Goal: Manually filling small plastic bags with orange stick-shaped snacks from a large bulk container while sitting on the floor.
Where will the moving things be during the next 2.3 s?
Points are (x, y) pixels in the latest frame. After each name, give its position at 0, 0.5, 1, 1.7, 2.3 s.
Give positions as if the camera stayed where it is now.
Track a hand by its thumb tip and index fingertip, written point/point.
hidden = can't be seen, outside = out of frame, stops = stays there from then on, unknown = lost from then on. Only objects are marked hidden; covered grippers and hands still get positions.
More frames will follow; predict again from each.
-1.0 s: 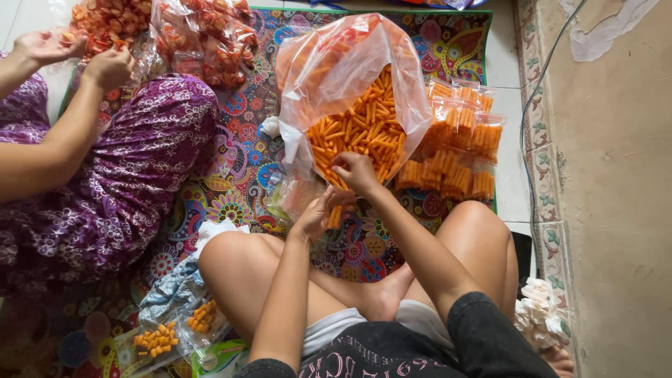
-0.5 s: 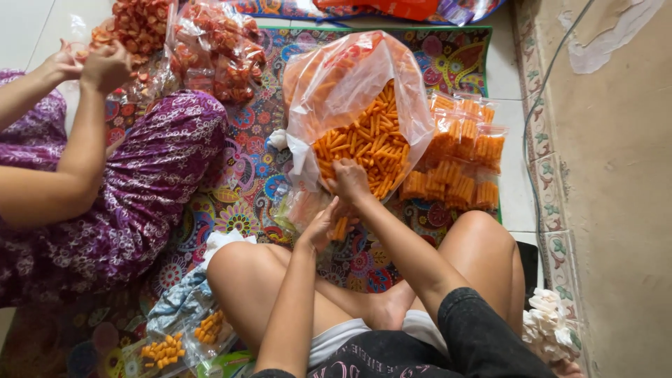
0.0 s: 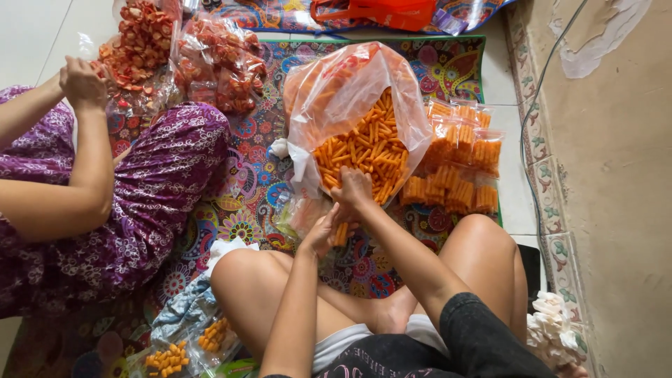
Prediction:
small clear bag of orange sticks: (340, 233) (346, 225) (346, 227) (341, 222) (333, 218)
few orange snack sticks: hidden (361, 188) (354, 202) (344, 207) hidden
left hand: (337, 199)/(353, 207) (336, 192)/(362, 202) (341, 197)/(359, 206) (328, 193)/(351, 200) (317, 187)/(344, 190)
right hand: (334, 188)/(342, 182) (361, 190)/(360, 180) (361, 197)/(357, 191) (341, 193)/(342, 207) (362, 202)/(357, 194)

